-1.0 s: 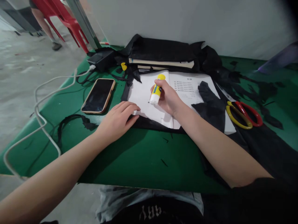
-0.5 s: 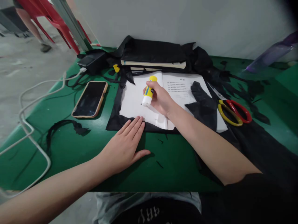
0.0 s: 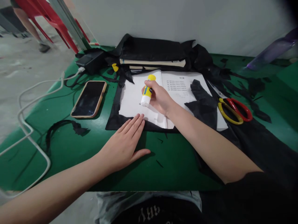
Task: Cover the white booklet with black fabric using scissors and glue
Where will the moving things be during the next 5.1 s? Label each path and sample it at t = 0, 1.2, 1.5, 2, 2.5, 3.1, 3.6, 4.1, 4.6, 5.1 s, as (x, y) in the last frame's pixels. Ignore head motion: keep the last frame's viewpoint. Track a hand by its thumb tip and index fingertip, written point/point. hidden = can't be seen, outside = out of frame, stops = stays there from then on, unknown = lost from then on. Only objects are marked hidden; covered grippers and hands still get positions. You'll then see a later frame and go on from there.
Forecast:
yellow glue stick: (149, 90) (149, 90) (148, 90) (149, 89) (147, 85) (138, 123) (124, 135) (71, 134) (74, 129) (76, 130)
large black fabric sheet: (251, 143) (251, 143) (251, 143) (251, 143) (251, 143) (251, 143) (251, 143) (251, 143) (261, 148) (260, 154)
left hand: (151, 152)/(147, 122) (141, 135)/(144, 120) (133, 127)/(134, 118) (128, 121)/(130, 117) (130, 120)/(129, 116) (132, 135)/(135, 127) (131, 132)/(135, 127) (87, 133)/(77, 139) (90, 135)/(80, 137) unknown
right hand: (143, 80)/(147, 87) (144, 78)/(148, 87) (144, 79)/(148, 88) (145, 79)/(148, 87) (145, 79)/(144, 86) (141, 105)/(136, 115) (130, 133)/(131, 130) (208, 159)/(217, 133) (220, 149)/(216, 138) (293, 155)/(280, 147)

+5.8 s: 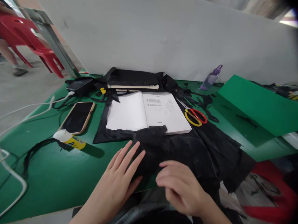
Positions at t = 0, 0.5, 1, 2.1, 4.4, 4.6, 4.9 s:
red and yellow scissors: (192, 114) (194, 114) (191, 114) (153, 142) hidden (105, 145) (110, 139)
large black fabric sheet: (193, 154) (187, 160) (188, 165) (200, 153) stops
left hand: (137, 172)/(145, 152) (142, 196)/(157, 184) (143, 197)/(151, 175) (139, 139)/(138, 147) unknown
right hand: (170, 186)/(158, 187) (200, 122)/(201, 115) (193, 118)/(199, 120) (157, 156)/(152, 144) (168, 189)/(163, 164) (168, 180)/(163, 162) (166, 178)/(162, 162)

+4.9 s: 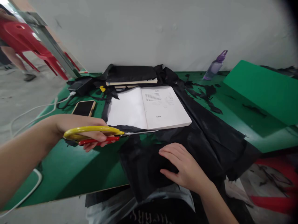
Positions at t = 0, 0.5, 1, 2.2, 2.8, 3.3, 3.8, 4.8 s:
red and yellow scissors: (109, 134) (117, 132) (127, 136) (124, 134) (128, 135) (131, 135) stops
large black fabric sheet: (196, 144) (196, 144) (194, 146) (194, 149) stops
left hand: (107, 140)/(107, 146) (117, 137)/(112, 144) (122, 141)/(125, 143) (120, 142)/(115, 147) (125, 142)/(120, 145) (128, 142)/(123, 146) unknown
right hand: (163, 169)/(159, 155) (164, 167)/(160, 154) (168, 164)/(163, 154) (163, 137)/(162, 138) (166, 139)/(164, 145) (166, 140)/(162, 144) (165, 140)/(163, 145) (164, 143)/(164, 149)

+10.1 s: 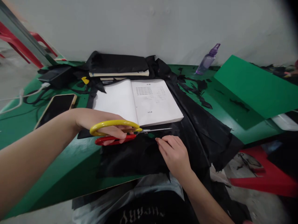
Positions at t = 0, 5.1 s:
large black fabric sheet: (190, 143) (194, 134)
right hand: (162, 143)/(156, 140) (168, 155)/(161, 148)

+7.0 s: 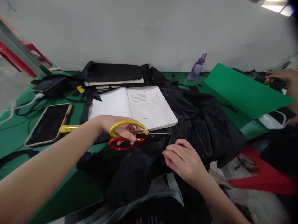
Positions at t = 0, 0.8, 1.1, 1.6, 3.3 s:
red and yellow scissors: (137, 134) (132, 140) (121, 141) (155, 136) (155, 132)
large black fabric sheet: (189, 137) (178, 156) (178, 156) (178, 156) (194, 135)
left hand: (136, 138)/(138, 133) (129, 147)/(135, 144) (114, 141)/(128, 137) (161, 134)/(158, 137) (159, 127)/(153, 129)
right hand: (168, 155)/(163, 155) (174, 147)/(185, 126) (174, 148)/(185, 124) (159, 161)/(157, 162) (174, 151)/(168, 152)

